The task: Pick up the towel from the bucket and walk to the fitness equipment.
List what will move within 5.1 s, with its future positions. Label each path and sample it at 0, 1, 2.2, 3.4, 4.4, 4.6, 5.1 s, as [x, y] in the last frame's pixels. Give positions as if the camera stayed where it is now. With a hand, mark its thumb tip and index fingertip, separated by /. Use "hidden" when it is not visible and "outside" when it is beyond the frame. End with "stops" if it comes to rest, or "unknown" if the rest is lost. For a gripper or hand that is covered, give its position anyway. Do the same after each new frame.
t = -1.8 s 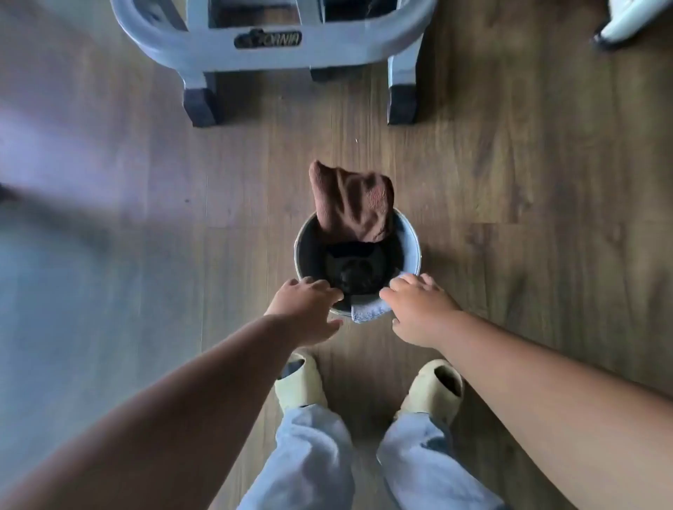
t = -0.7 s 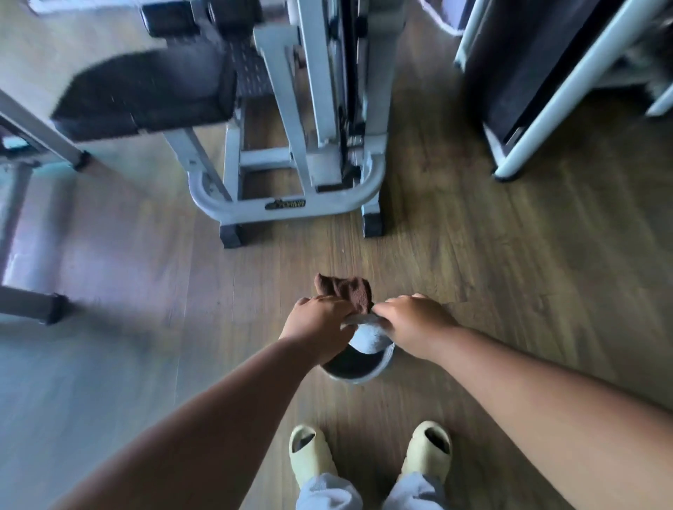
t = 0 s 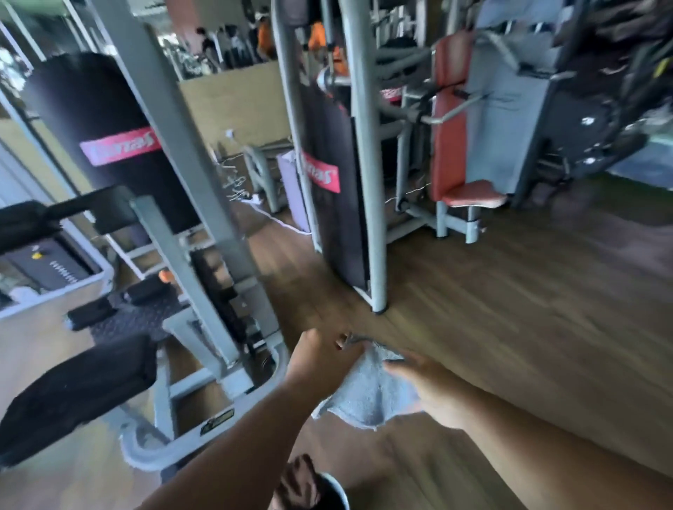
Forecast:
small gray towel: [367, 387] outside outside outside outside outside [637, 66]
left hand: [362, 345]/[355, 351] outside outside outside outside outside [632, 60]/[632, 60]
right hand: [378, 367]/[375, 367] outside outside outside outside outside [644, 67]/[645, 66]

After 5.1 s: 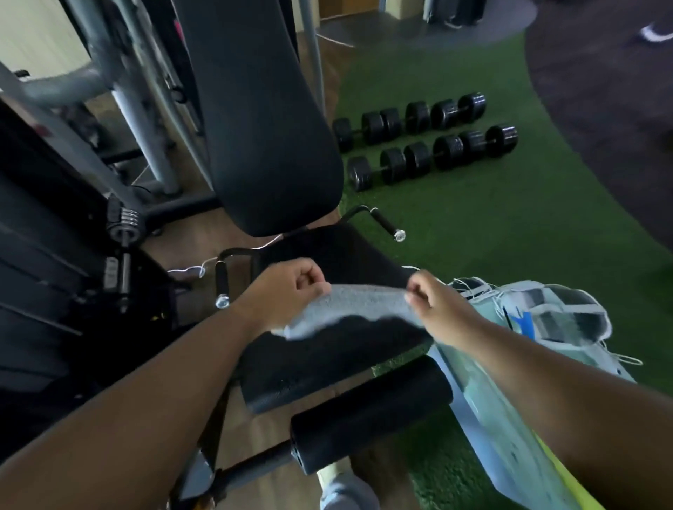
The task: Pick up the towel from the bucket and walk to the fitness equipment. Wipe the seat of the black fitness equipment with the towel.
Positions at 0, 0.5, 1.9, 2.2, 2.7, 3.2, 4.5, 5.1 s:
small gray towel: [350, 308] [366, 311] [389, 287] [366, 294] [367, 292] [363, 285] [355, 254] [348, 245]
left hand: [326, 281]/[320, 286] [347, 344]/[341, 346] [313, 299]/[293, 286] [313, 300]/[294, 286] [312, 299]/[293, 286] [314, 299]/[295, 285] [301, 270]/[288, 260] [302, 269]/[286, 255]
right hand: [408, 291]/[410, 294] [420, 329]/[417, 328] [370, 295]/[367, 275] [347, 313]/[339, 291] [345, 312]/[335, 291] [345, 301]/[339, 282] [350, 265]/[347, 250] [340, 256]/[333, 243]

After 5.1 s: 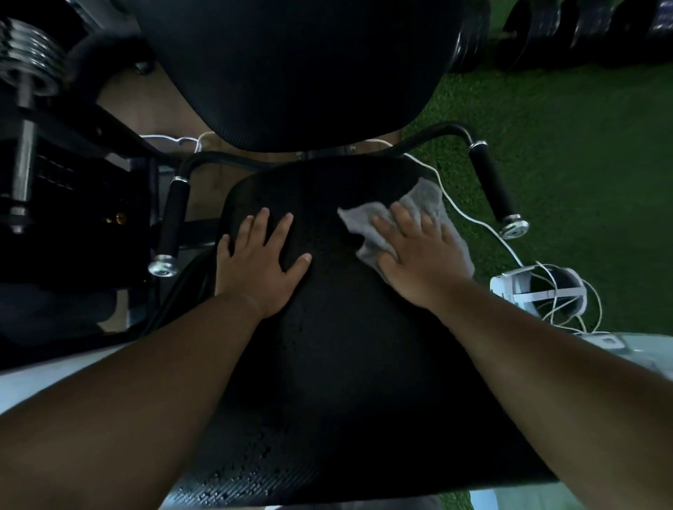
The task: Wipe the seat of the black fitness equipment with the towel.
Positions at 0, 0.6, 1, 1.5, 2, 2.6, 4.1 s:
small gray towel: [406, 228] [402, 193] [394, 182] [388, 188] [383, 184] [376, 177] [261, 225]
left hand: [305, 253]/[285, 212] [309, 213]/[298, 177] [309, 214]/[298, 176] [308, 214]/[297, 175] [309, 214]/[297, 175] [257, 233]/[222, 206] [249, 238]/[238, 207]
right hand: [383, 249]/[380, 211] [372, 205]/[385, 173] [391, 204]/[384, 171] [383, 208]/[375, 176] [375, 215]/[355, 186] [341, 186]/[342, 159] [319, 208]/[319, 172]

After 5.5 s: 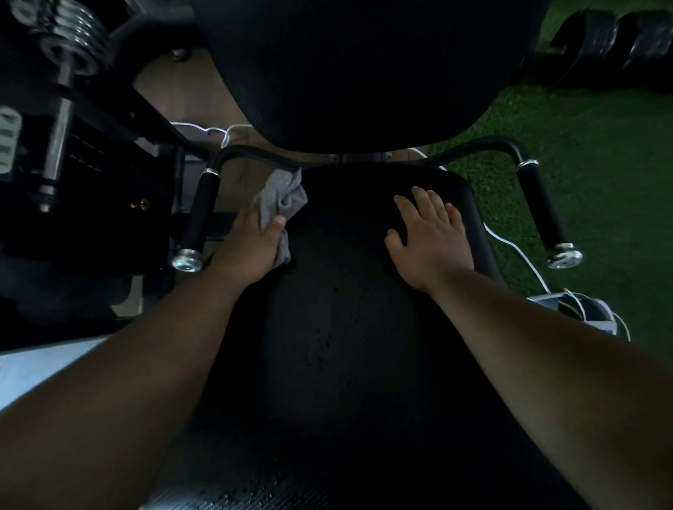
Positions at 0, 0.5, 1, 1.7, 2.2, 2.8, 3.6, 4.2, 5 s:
small gray towel: [278, 208] [321, 274] [325, 262] [299, 388] [323, 456] [364, 497] [240, 351] [231, 504] [219, 500]
left hand: [283, 218]/[268, 200] [359, 287]/[353, 242] [365, 280]/[357, 236] [332, 405]/[340, 353] [364, 477]/[354, 410] outside/[416, 454] [221, 360]/[215, 327] outside/[245, 481] outside/[185, 477]
right hand: [392, 230]/[403, 194] [399, 241]/[402, 201] [426, 317]/[432, 270] [434, 384]/[441, 332] [444, 420]/[441, 362] [448, 418]/[438, 364] [444, 418]/[439, 363] [443, 418]/[439, 363] [451, 447]/[445, 410]

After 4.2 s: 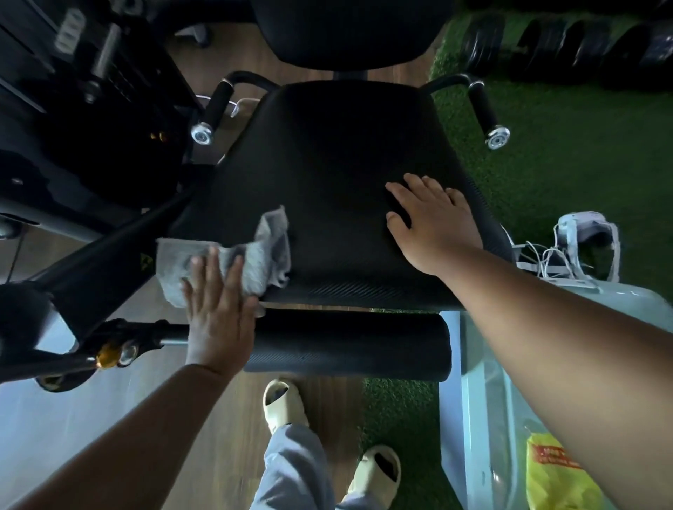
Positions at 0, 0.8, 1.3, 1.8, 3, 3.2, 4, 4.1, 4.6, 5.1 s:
small gray towel: [225, 265] [216, 265] [228, 273] [326, 273] [449, 292] [452, 282] [454, 278] [478, 259] [470, 282] [454, 228]
left hand: [253, 293]/[237, 256] [226, 281]/[192, 239] [271, 315]/[236, 248] [336, 309]/[322, 260] [291, 248]/[291, 231] [294, 249]/[292, 232] [297, 255]/[295, 223] [296, 256]/[293, 224] [296, 257]/[294, 222] [310, 231]/[294, 204]
right hand: [393, 211]/[393, 182] [394, 213]/[393, 204] [416, 280]/[430, 238] [420, 277]/[432, 240] [422, 289]/[446, 247] [415, 269]/[436, 234] [469, 256]/[478, 264] [482, 241]/[486, 256] [490, 266]/[502, 246] [453, 202]/[483, 185]

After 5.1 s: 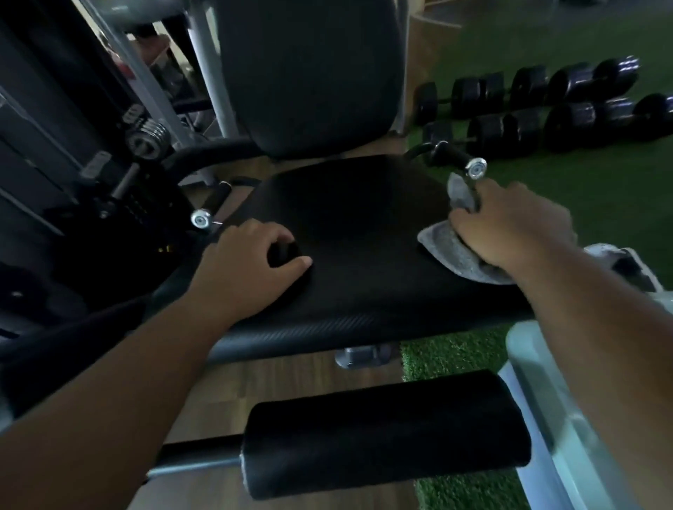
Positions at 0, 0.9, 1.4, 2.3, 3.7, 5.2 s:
small gray towel: [465, 237] [454, 232] [433, 206] [385, 172] [361, 173] [294, 185]
left hand: [309, 257]/[291, 243] [329, 224]/[297, 208] [322, 196]/[293, 185] [323, 195]/[295, 188] [289, 199]/[279, 185] [286, 167]/[267, 156]
right hand: [453, 205]/[478, 190] [438, 199]/[459, 194] [415, 199]/[404, 184] [361, 178]/[362, 170] [347, 165]/[349, 156] [295, 176]/[279, 152]

